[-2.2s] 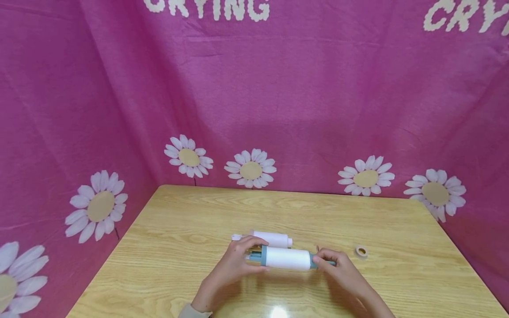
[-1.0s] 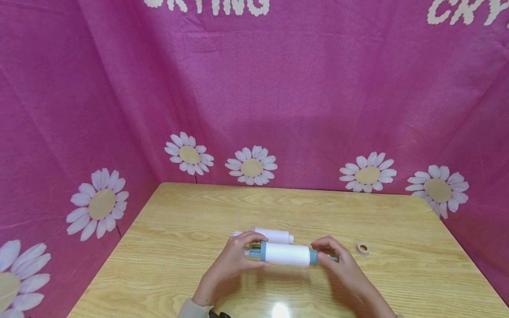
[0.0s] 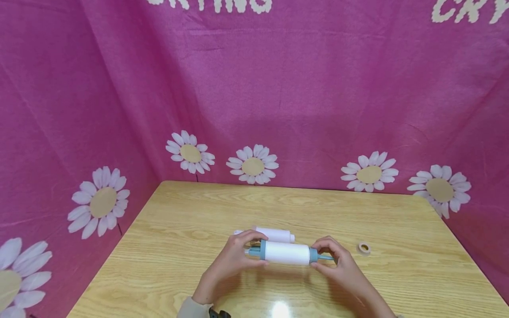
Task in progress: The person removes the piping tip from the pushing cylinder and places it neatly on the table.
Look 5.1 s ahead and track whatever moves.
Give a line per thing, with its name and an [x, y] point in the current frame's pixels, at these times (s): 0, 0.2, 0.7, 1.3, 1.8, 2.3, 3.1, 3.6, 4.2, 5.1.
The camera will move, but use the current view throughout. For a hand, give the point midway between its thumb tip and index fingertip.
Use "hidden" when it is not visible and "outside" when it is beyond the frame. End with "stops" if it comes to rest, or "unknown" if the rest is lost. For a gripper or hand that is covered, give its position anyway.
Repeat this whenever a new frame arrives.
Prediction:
white and teal piping cylinder: [285, 253] [285, 253] [284, 253] [284, 252] [284, 252] [283, 252] [279, 252] [273, 258] [269, 263] [268, 264]
left hand: [271, 248] [271, 247] [271, 247] [270, 246] [270, 247] [269, 246] [266, 246] [262, 252] stops

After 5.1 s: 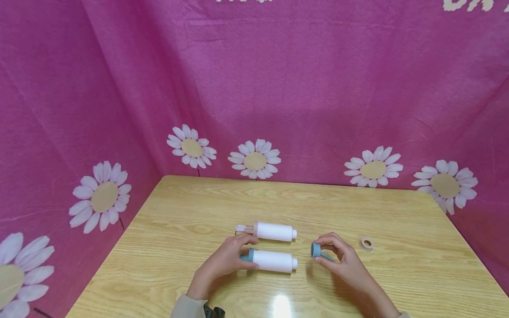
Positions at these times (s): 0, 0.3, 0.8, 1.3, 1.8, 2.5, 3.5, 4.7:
teal screw ring: [316, 250] [316, 248] [304, 249] [296, 251] [293, 251] [291, 250] [292, 252] [304, 249]
teal piping tip: [327, 256] [327, 255] [315, 255] [305, 257] [301, 253] [299, 252] [286, 252] [284, 247]
left hand: [262, 250] [270, 242] [286, 245] [295, 249] [293, 247] [291, 248] [291, 247] [286, 244]
right hand: [316, 245] [315, 245] [305, 246] [296, 248] [301, 244] [304, 250] [297, 246] [303, 245]

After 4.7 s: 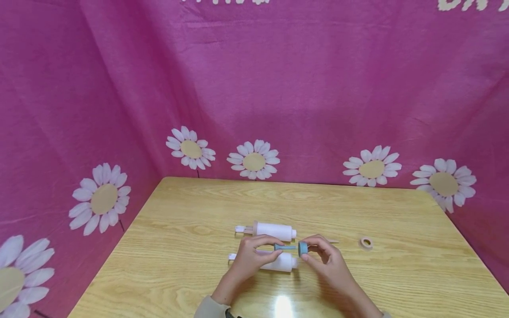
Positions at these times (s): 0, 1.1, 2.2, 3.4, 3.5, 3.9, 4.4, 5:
teal screw ring: [303, 248] [335, 250] [366, 258] [377, 263] [377, 264] [379, 267] stops
teal piping tip: [283, 247] [307, 253] [329, 259] [340, 263] [341, 265] [342, 265] [340, 266] [338, 269]
left hand: [285, 244] [308, 250] [330, 255] [340, 260] [341, 261] [341, 262] [342, 264] [339, 268]
right hand: [303, 245] [335, 246] [363, 253] [373, 258] [372, 259] [374, 264] stops

